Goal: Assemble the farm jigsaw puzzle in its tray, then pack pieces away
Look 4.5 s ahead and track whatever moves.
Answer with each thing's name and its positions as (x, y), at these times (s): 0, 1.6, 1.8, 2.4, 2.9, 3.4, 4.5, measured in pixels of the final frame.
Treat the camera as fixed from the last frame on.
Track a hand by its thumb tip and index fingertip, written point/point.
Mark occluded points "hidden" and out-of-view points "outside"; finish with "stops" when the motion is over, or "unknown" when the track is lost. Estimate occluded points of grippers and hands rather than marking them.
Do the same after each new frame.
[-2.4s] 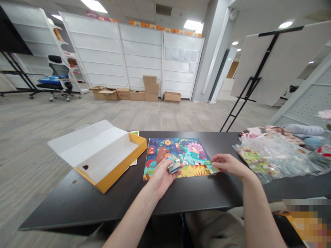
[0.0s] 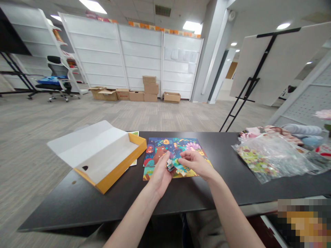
stack of puzzle pieces: (171, 165) hidden hidden (100, 174) stops
purple puzzle piece: hidden (200, 158) (199, 156) (197, 155) (169, 163) hidden (104, 173)
right hand: (177, 161)/(180, 161) (200, 157)/(202, 155) (197, 161)/(197, 154) (196, 151)/(198, 155) (172, 156)/(174, 159) (192, 158)/(196, 155) (192, 162)/(195, 155)

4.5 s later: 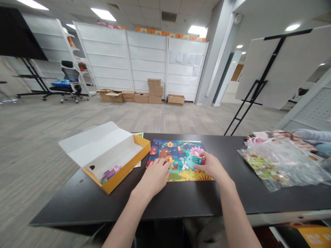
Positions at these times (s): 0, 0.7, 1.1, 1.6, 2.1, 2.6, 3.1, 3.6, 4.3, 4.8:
teal and purple puzzle piece: (197, 159) (197, 162) (195, 161) (153, 164) (111, 167) (111, 170) (110, 173) stops
pink flower puzzle piece: (197, 152) (197, 152) (197, 152) (197, 152) (197, 156) (198, 156) (197, 153) (183, 158) (166, 153) (171, 159)
left hand: (169, 171)/(171, 167) (171, 175)/(170, 171) (175, 167)/(176, 164) unknown
right hand: (196, 166)/(199, 158) (197, 169)/(197, 162) (194, 161)/(194, 159) (201, 153)/(202, 157) (195, 162)/(200, 160) (194, 163)/(197, 156) (200, 154)/(199, 157) (189, 157)/(186, 157) (183, 160)/(180, 160) (176, 157)/(176, 158)

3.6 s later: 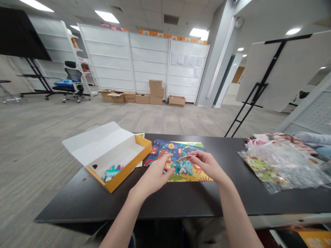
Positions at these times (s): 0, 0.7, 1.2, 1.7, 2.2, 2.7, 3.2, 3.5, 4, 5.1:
pink flower puzzle piece: (185, 158) (167, 153) (172, 159) (153, 163) (133, 166) (115, 170) stops
light blue puzzle piece: (187, 167) (187, 167) (187, 167) (187, 167) (187, 167) (188, 166) (190, 166) (190, 164) (189, 162) (188, 161)
left hand: (174, 168)/(175, 156) (169, 157)/(164, 148) (174, 160)/(173, 155) unknown
right hand: (190, 157)/(187, 157) (185, 160)/(181, 160) (177, 158)/(177, 158) (193, 163)/(194, 165) (185, 173)/(189, 165) (190, 173)/(192, 166) (194, 172)/(193, 164) (192, 170)/(193, 161) (190, 163)/(192, 159) (190, 160)/(192, 157)

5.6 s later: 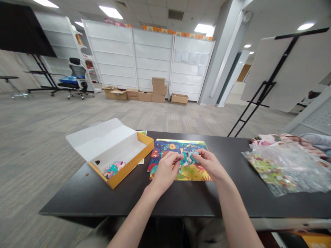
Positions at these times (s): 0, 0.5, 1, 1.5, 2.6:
light blue puzzle piece: (192, 158) (182, 158) hidden hidden (116, 167)
left hand: (178, 162)/(183, 161) (178, 158)/(178, 150) unknown
right hand: (192, 154)/(195, 155) (183, 154)/(187, 154) (189, 157)/(190, 159) (186, 163)/(188, 163) (175, 174)/(174, 165)

